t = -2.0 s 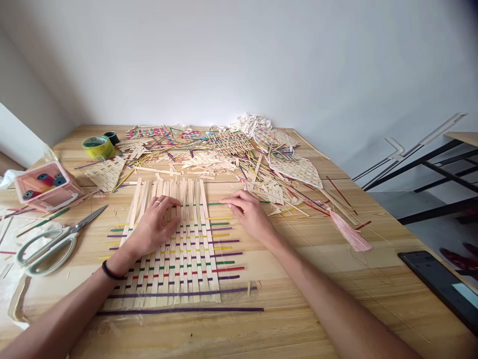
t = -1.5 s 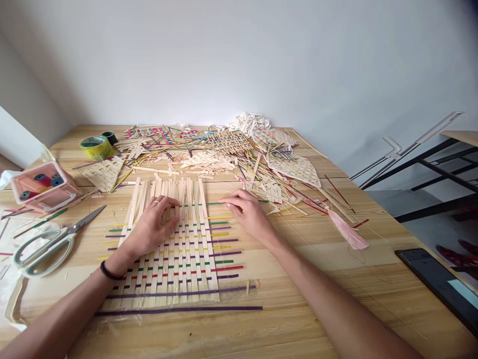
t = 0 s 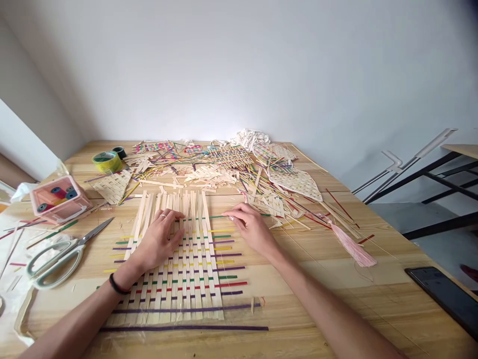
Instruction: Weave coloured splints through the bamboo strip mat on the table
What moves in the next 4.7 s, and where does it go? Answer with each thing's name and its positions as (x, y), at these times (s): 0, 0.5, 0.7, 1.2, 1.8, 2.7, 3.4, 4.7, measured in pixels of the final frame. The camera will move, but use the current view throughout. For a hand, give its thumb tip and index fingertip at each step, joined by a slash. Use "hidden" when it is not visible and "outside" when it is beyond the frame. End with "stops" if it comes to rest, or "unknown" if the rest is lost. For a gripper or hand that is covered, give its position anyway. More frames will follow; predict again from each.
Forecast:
left hand: (182, 227)/(184, 221) (179, 224)/(181, 217) (175, 216)/(179, 211) (170, 197)/(177, 191) (174, 196)/(176, 187) (172, 197)/(174, 189) (170, 199)/(173, 190) (168, 208)/(174, 191)

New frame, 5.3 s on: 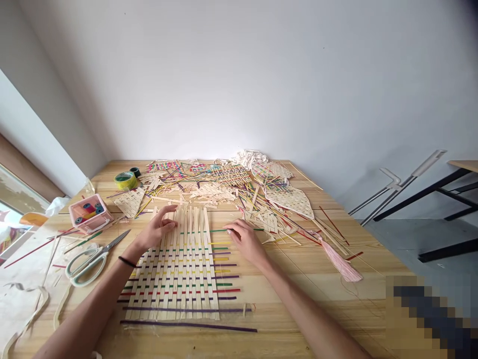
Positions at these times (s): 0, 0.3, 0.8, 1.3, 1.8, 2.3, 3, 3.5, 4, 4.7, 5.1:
left hand: (175, 224)/(177, 209) (175, 229)/(178, 216) (177, 233)/(182, 222) (178, 236)/(182, 226) (177, 236)/(183, 227) (175, 235)/(182, 227) (173, 229)/(177, 221) (172, 228)/(176, 223) (175, 232)/(178, 226) stops

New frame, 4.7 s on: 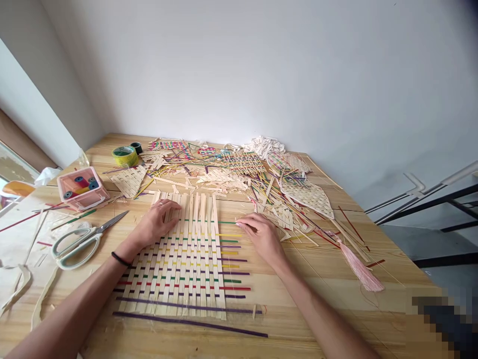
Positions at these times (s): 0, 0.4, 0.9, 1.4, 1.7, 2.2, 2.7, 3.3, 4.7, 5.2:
left hand: (179, 218)/(182, 210) (178, 214)/(183, 211) (176, 199)/(182, 192) (179, 194)/(184, 190) (180, 194)/(185, 187) (182, 192)/(184, 186) (177, 210)/(177, 202) (174, 216)/(178, 208) (175, 219)/(179, 217) (173, 218)/(179, 216)

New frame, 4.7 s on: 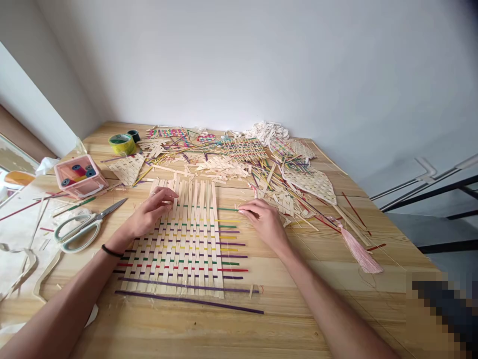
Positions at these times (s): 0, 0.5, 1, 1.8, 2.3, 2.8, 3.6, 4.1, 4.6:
left hand: (173, 205)/(177, 204) (171, 205)/(177, 203) (171, 205)/(176, 204) (168, 204)/(174, 199) (167, 203)/(176, 199) (165, 199)/(171, 194) (167, 205)/(172, 205) stops

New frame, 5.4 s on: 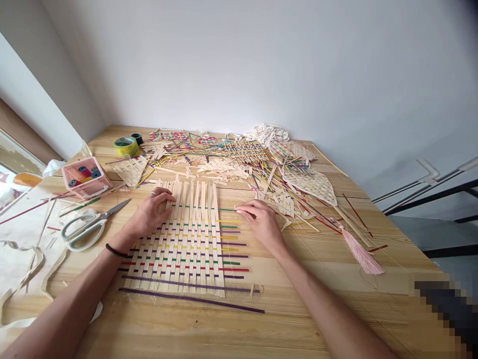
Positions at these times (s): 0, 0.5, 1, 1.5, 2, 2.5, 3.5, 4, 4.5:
left hand: (173, 208)/(176, 203) (172, 190)/(178, 180) (176, 180)/(179, 178) (182, 180)/(180, 174) (173, 190)/(172, 180) (169, 197)/(172, 191) (171, 201)/(173, 194) stops

